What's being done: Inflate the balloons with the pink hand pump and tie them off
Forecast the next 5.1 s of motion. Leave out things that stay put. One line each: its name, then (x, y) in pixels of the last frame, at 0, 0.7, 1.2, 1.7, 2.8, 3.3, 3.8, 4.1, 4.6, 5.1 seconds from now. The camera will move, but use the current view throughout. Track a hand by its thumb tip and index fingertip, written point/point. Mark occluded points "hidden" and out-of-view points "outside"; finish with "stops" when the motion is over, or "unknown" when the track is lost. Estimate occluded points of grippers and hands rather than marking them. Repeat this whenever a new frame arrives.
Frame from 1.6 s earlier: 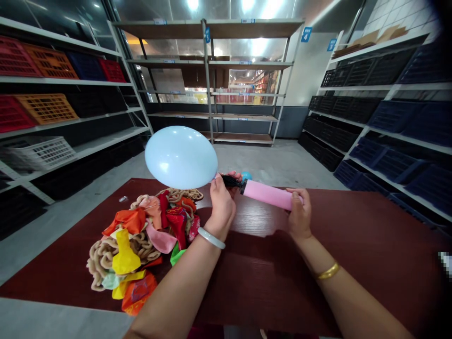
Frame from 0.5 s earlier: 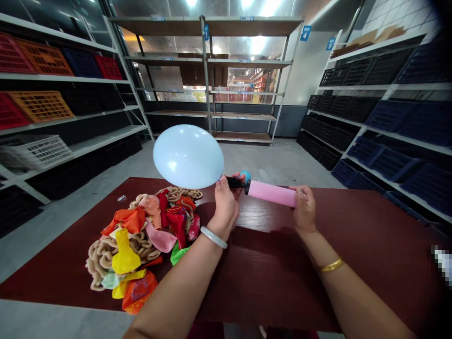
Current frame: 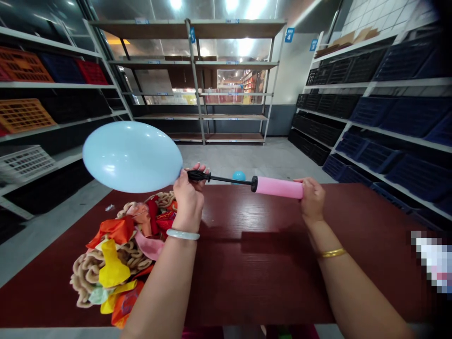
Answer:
light blue balloon: (133, 156) (170, 158) (143, 160) (171, 160) (172, 159) (137, 164) (160, 152) (156, 151) (146, 149) (142, 149)
pink hand pump: (273, 187) (259, 190) (274, 187) (257, 191) (258, 192) (257, 192) (243, 199) (237, 203) stops
left hand: (185, 168)/(188, 170) (211, 173)/(214, 175) (193, 169)/(197, 172) (214, 175)/(218, 179) (214, 176)/(217, 179) (193, 172)/(196, 175) (206, 176)/(208, 177) (201, 176)/(202, 177) (195, 176)/(196, 177) (190, 175)/(191, 176)
right hand: (306, 181)/(296, 183) (289, 184)/(281, 188) (306, 181)/(296, 184) (285, 185)/(278, 190) (286, 185)/(278, 189) (282, 185)/(276, 190) (253, 207)/(252, 198) (246, 213)/(244, 204) stops

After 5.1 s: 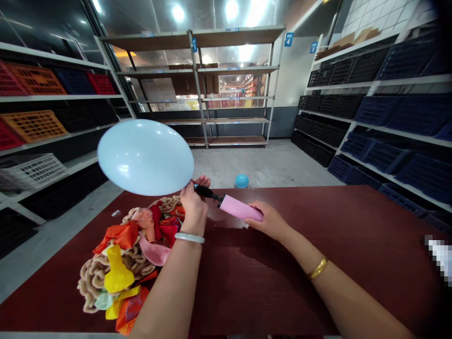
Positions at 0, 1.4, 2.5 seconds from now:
light blue balloon: (145, 157) (178, 156) (169, 151)
pink hand pump: (237, 208) (263, 210) (272, 229)
left hand: (192, 181)/(192, 182) (217, 181)/(218, 183) (202, 179)/(204, 185)
right hand: (246, 220)/(247, 209) (221, 194)/(223, 186) (225, 220)/(230, 212)

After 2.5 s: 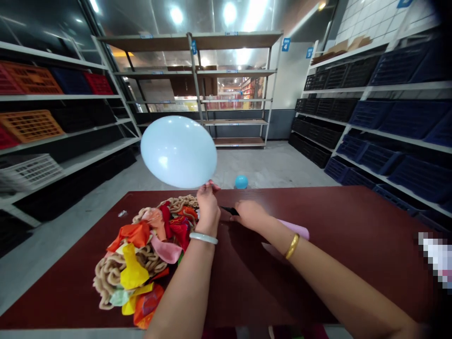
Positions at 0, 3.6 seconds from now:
light blue balloon: (179, 153) (143, 139)
pink hand pump: (279, 225) (266, 229)
left hand: (210, 180)/(211, 185) (192, 173)/(190, 178)

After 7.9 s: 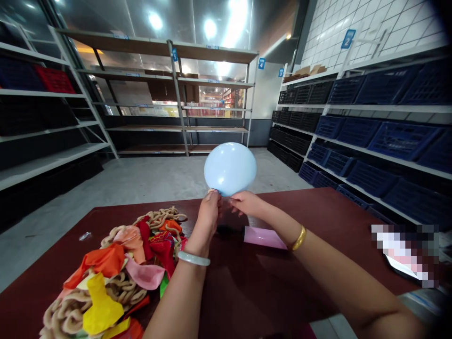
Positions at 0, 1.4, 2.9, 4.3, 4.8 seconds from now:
light blue balloon: (230, 169) hidden (235, 158) (210, 166) (210, 173)
right hand: (228, 202)/(229, 208) (226, 208)/(226, 214) (216, 197)/(216, 200) (229, 193)/(227, 196) (227, 193)/(226, 198)

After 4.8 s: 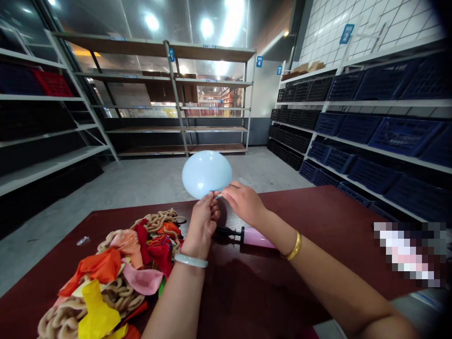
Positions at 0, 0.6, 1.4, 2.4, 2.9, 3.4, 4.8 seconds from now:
light blue balloon: (207, 174) (218, 174) (228, 155) (239, 159) (219, 177) (234, 168) (238, 165)
tan elastic hair tie: (218, 195) (224, 197) (226, 201) (232, 200) (229, 200) (228, 201) (233, 202)
left hand: (214, 191)/(215, 195) (229, 201)/(228, 203) (232, 195)/(233, 198) (232, 199)/(231, 203) (225, 198)/(222, 203) (229, 201)/(225, 204) (235, 198)/(234, 205)
right hand: (225, 194)/(224, 199) (226, 190)/(226, 195) (222, 202)/(215, 203) (228, 202)/(230, 203) (232, 200)/(230, 203) (228, 204)/(228, 205) (234, 203)/(235, 207)

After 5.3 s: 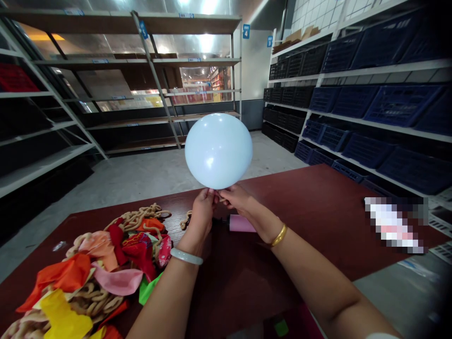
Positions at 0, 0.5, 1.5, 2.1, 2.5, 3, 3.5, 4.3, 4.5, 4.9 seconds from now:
light blue balloon: (218, 152) (214, 153) (208, 155) (206, 164) (187, 145) (198, 142) (187, 152) (197, 156) (204, 149) (202, 153)
right hand: (217, 193)/(218, 198) (214, 191)/(217, 198) (213, 189)/(213, 193) (215, 189)/(211, 191) (214, 187)/(213, 190) (215, 189)/(216, 194) (222, 189)/(222, 193) (217, 182)/(214, 190) (218, 185)/(219, 190) (219, 187)/(219, 191)

